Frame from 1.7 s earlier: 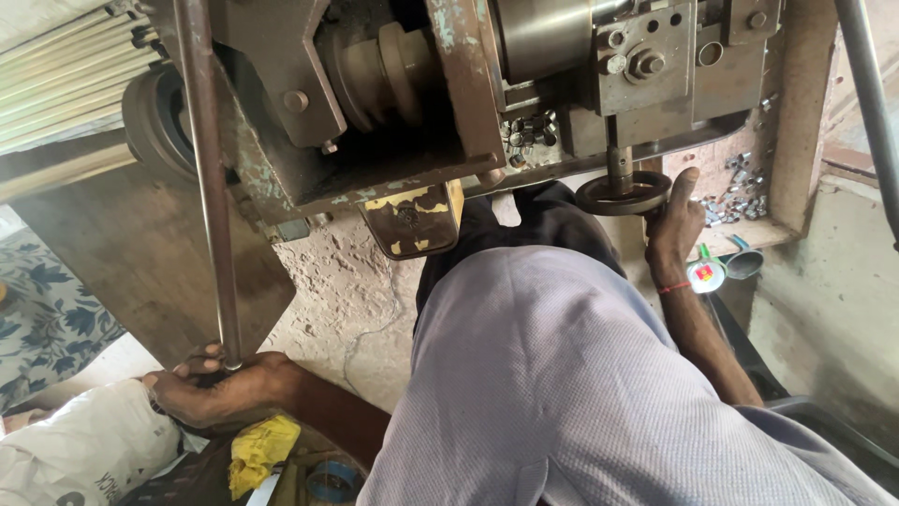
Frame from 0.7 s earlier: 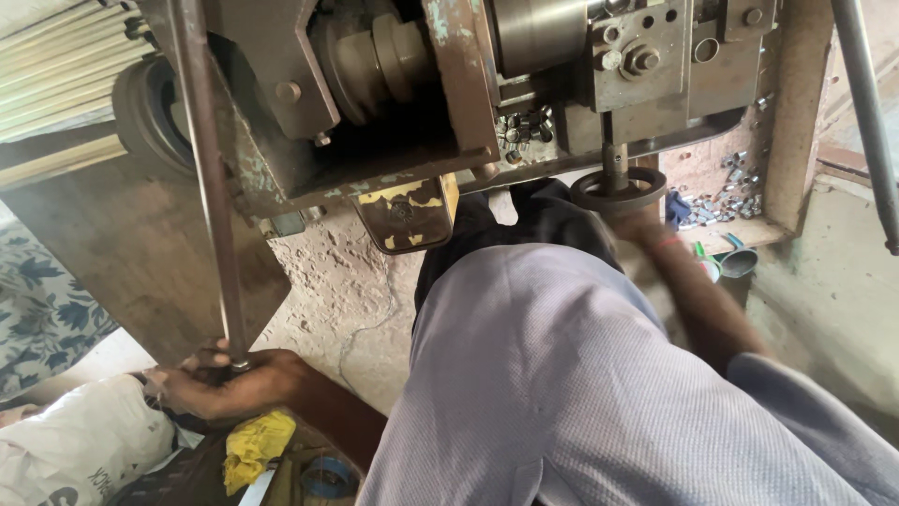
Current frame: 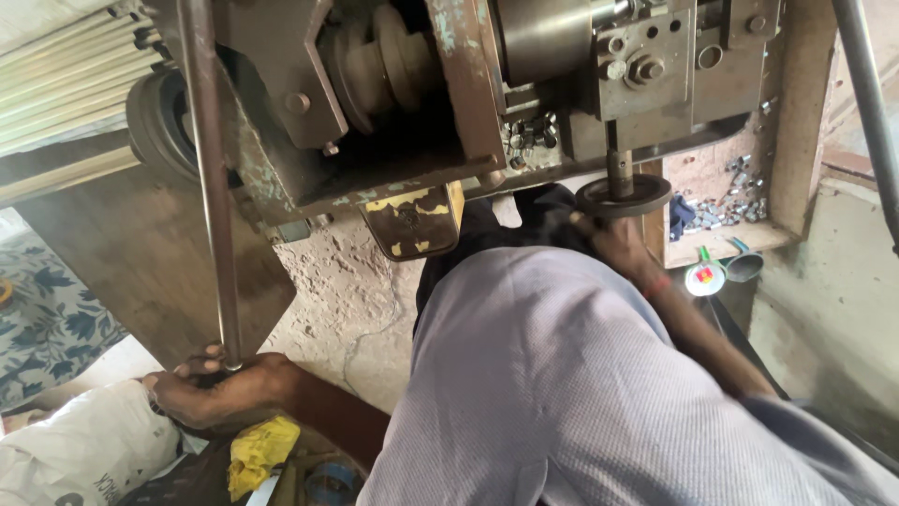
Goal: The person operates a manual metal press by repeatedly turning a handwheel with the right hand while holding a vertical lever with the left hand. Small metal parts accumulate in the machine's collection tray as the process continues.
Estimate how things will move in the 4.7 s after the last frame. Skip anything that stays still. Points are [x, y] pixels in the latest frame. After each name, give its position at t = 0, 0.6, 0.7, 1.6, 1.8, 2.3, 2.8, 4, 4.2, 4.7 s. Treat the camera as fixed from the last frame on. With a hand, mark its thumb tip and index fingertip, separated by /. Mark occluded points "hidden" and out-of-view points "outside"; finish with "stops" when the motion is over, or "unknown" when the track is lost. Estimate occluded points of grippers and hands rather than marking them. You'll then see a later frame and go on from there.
left hand: [158, 386]/[174, 358] [160, 389]/[174, 356] [158, 388]/[178, 355] [193, 376]/[170, 380] [151, 395]/[158, 372] [153, 390]/[162, 353] [154, 392]/[183, 355] [155, 385]/[157, 357] [142, 381]/[169, 362] [148, 386]/[174, 358]
right hand: [590, 215]/[590, 203] [705, 174]/[646, 192] [703, 168]/[646, 197] [615, 202]/[605, 191] [600, 211]/[583, 198] [587, 224]/[591, 219] [707, 178]/[654, 212] [623, 196]/[606, 186] [573, 216]/[582, 202] [635, 198]/[615, 205]

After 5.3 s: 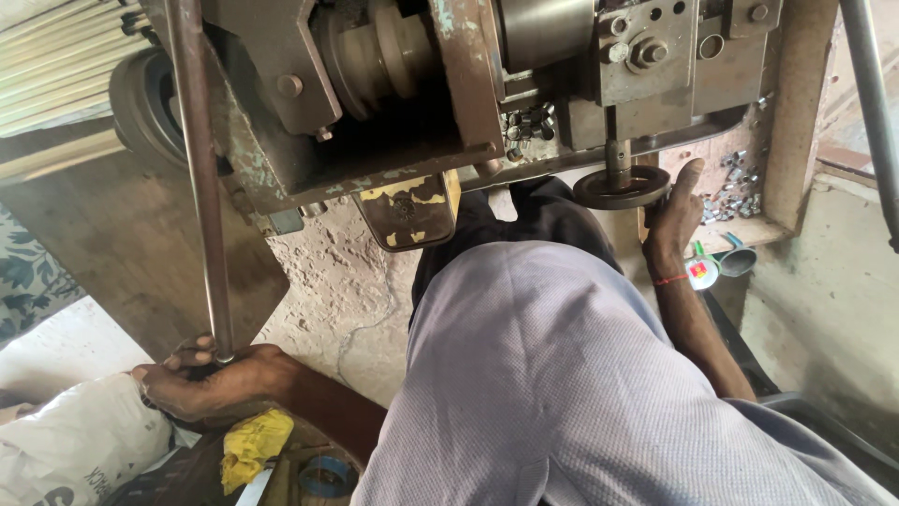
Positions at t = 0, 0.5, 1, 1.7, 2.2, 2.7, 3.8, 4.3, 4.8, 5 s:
left hand: [141, 382]/[139, 348] [147, 377]/[155, 346] [155, 378]/[163, 354] [163, 371]/[167, 354] [145, 376]/[154, 347] [141, 369]/[147, 345] [138, 377]/[163, 350] stops
right hand: [702, 164]/[648, 198] [647, 198]/[635, 201] [613, 194]/[601, 184] [654, 182]/[620, 197] [709, 166]/[656, 202] [603, 197]/[603, 198] [578, 211]/[584, 203] [704, 163]/[648, 195] [596, 198]/[586, 212] [626, 184]/[621, 188]

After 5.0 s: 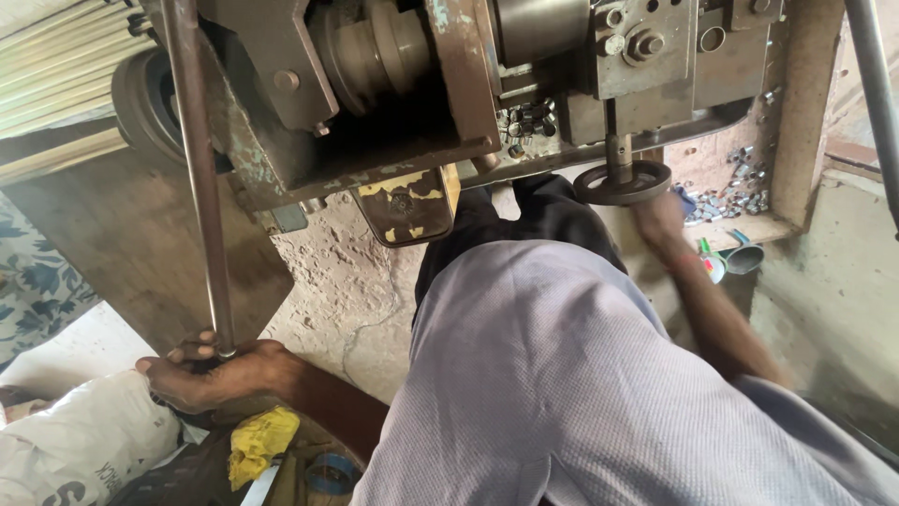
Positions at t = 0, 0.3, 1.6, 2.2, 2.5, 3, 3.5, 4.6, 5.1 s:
right hand: [630, 184]/[625, 187] [585, 207]/[578, 197] [704, 165]/[647, 192] [572, 209]/[567, 198] [622, 222]/[614, 231] [591, 212]/[582, 194] [625, 199]/[623, 196] [605, 192]/[602, 190] [624, 191]/[608, 181]

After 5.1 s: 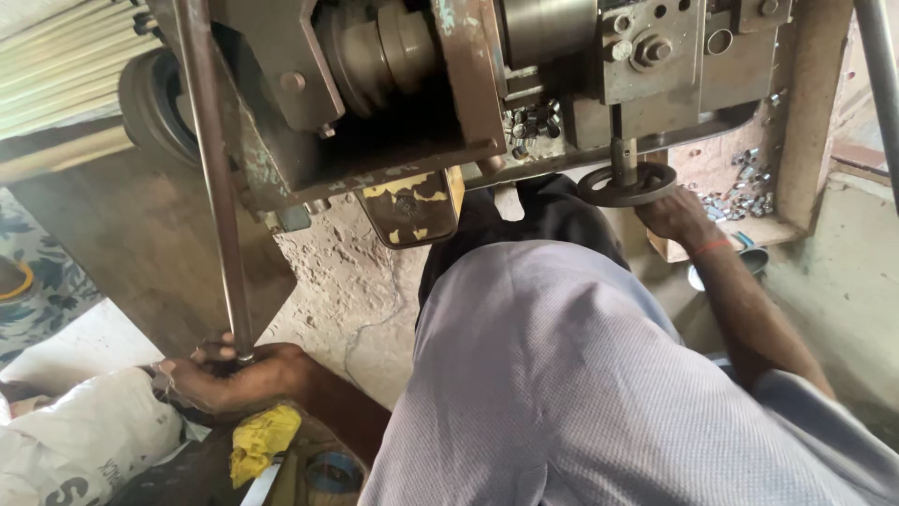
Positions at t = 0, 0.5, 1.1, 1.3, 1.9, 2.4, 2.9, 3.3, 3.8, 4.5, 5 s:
left hand: [160, 368]/[172, 350] [140, 369]/[177, 351] [143, 368]/[180, 345] [144, 368]/[177, 350] [146, 363]/[175, 354] [145, 375]/[171, 361] [147, 374]/[169, 344] [152, 378]/[176, 342] [149, 371]/[180, 344] [183, 374]/[157, 368] [146, 365]/[182, 351]
right hand: [626, 189]/[610, 179] [644, 187]/[635, 176] [709, 161]/[650, 178] [714, 158]/[662, 196] [647, 193]/[638, 186] [626, 190]/[617, 179] [598, 196]/[597, 186] [708, 161]/[650, 175] [687, 170]/[645, 185] [601, 198]/[596, 188] [636, 201]/[625, 191]

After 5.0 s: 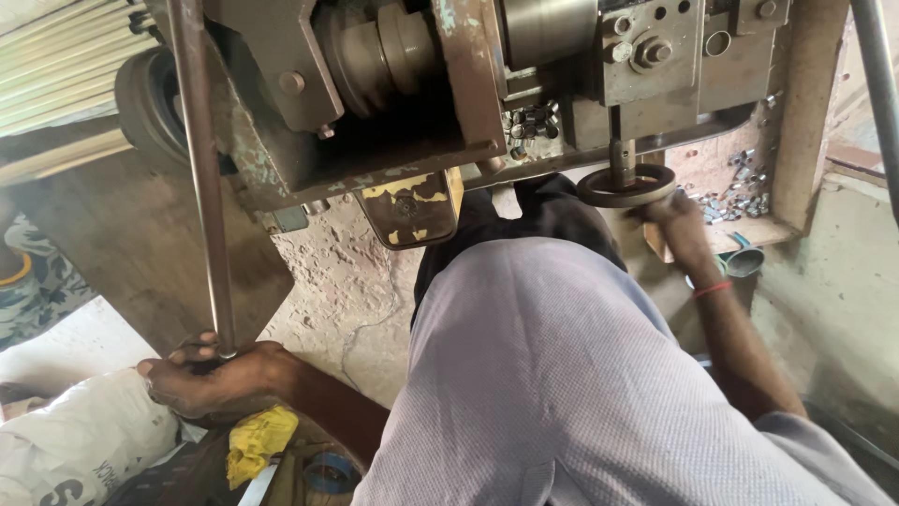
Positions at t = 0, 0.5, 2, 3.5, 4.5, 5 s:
right hand: [632, 203]/[621, 193] [690, 166]/[644, 169] [598, 190]/[600, 184] [599, 201]/[603, 193] [633, 207]/[619, 201] [692, 173]/[642, 180]

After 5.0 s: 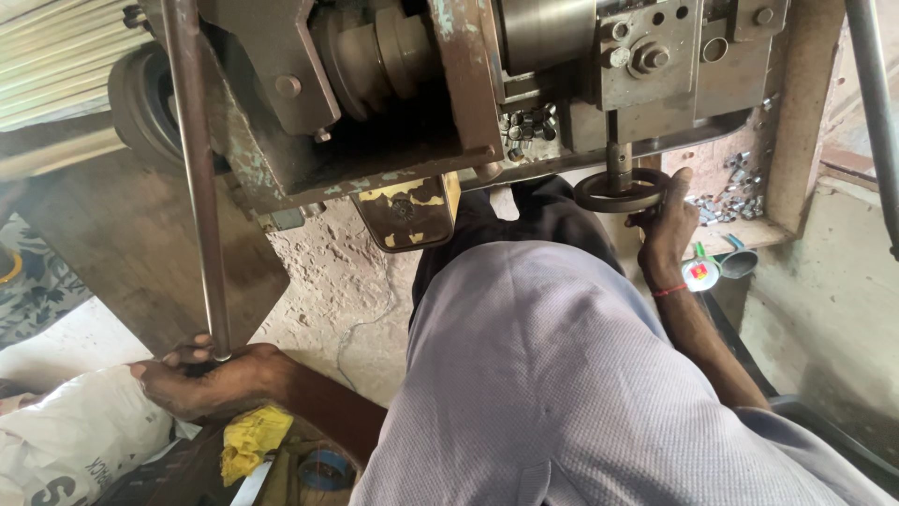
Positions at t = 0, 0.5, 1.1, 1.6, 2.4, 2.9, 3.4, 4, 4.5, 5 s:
long steel lever: [201, 169] [201, 164] [197, 168] [204, 166] [205, 166] [212, 161] [220, 164] [214, 159] stops
left hand: [134, 372]/[169, 352] [135, 368]/[178, 355] [151, 381]/[164, 358] [134, 367]/[170, 350] [148, 381]/[176, 345] [148, 371]/[164, 355] [217, 353]/[177, 379] [146, 367]/[183, 357] stops
right hand: [690, 176]/[641, 182] [665, 188]/[637, 189] [584, 207]/[585, 205] [625, 215]/[627, 190] [701, 173]/[649, 192] [573, 204]/[572, 193] [619, 192]/[597, 181] [623, 184]/[621, 178] [710, 161]/[653, 170] [616, 198]/[620, 193]

